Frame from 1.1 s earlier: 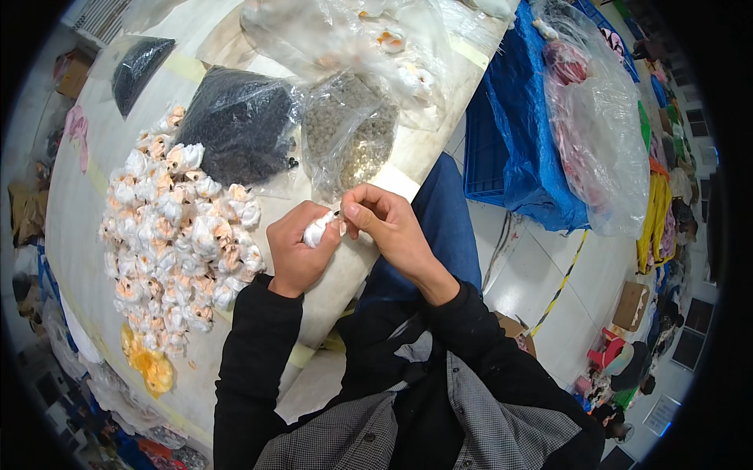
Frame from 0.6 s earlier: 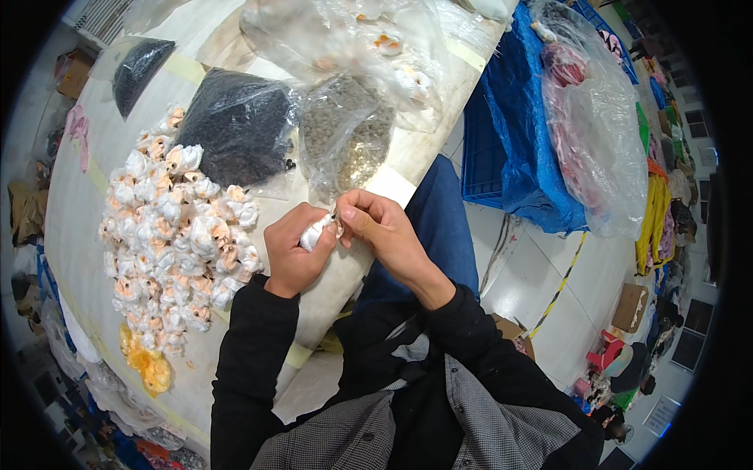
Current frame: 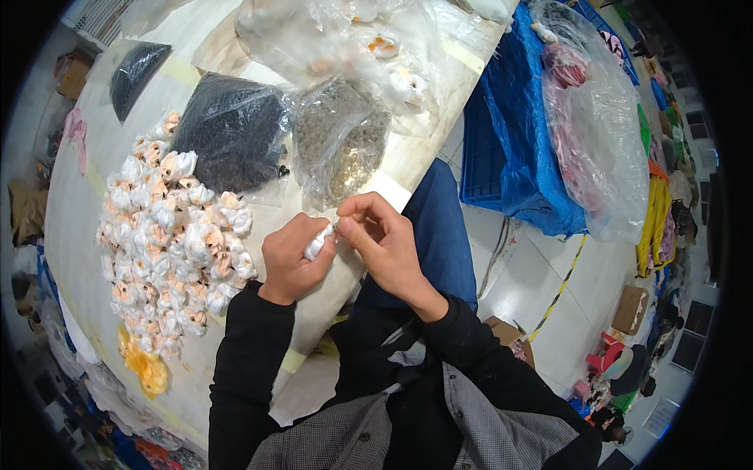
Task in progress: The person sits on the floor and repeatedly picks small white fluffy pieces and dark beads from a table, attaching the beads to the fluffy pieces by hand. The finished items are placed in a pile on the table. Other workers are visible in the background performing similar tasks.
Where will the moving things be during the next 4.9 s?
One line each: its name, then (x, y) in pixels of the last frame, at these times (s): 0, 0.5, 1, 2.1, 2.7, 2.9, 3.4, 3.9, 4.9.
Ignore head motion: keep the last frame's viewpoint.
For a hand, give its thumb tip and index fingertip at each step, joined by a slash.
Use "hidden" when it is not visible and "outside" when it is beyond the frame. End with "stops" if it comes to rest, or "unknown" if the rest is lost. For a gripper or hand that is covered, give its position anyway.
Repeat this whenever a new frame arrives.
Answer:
small white fluffy piece: (318, 243) (325, 241) (324, 241) (318, 222) (314, 241) (314, 241) (310, 237) (302, 231) (302, 228)
left hand: (331, 237)/(329, 225) (336, 237)/(334, 227) (335, 237)/(333, 227) (322, 232)/(322, 207) (335, 239)/(330, 226) (333, 238)/(330, 228) (324, 230)/(322, 229) (316, 222)/(315, 224) (313, 220)/(314, 217)
right hand: (339, 223)/(339, 219) (343, 231)/(350, 226) (338, 229)/(344, 225) (331, 225)/(337, 218) (337, 226)/(340, 226) (334, 226)/(340, 226) (340, 215)/(344, 209) (333, 182)/(335, 173) (335, 200)/(334, 191)

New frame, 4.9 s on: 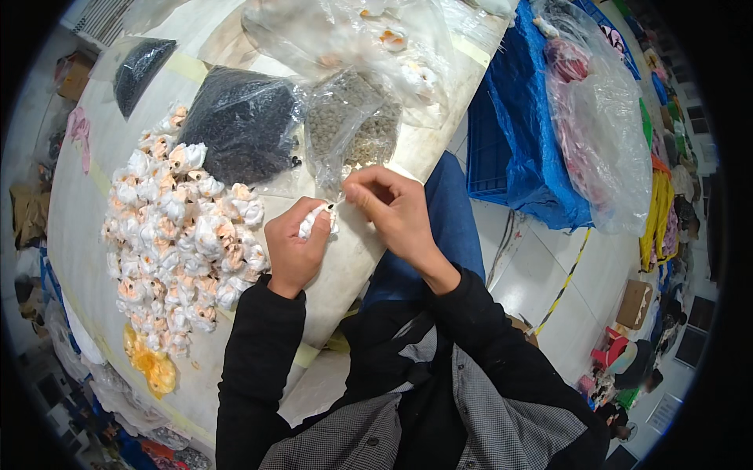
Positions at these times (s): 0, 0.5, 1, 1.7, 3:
left hand: (326, 212)/(326, 209) (330, 214)/(330, 209) (330, 222)/(332, 212) (329, 214)/(328, 212) (264, 183)/(263, 161)
right hand: (348, 191)/(346, 183) (339, 207)/(331, 203) (343, 213)/(348, 207) (336, 216)/(342, 207) (335, 215)/(342, 210)

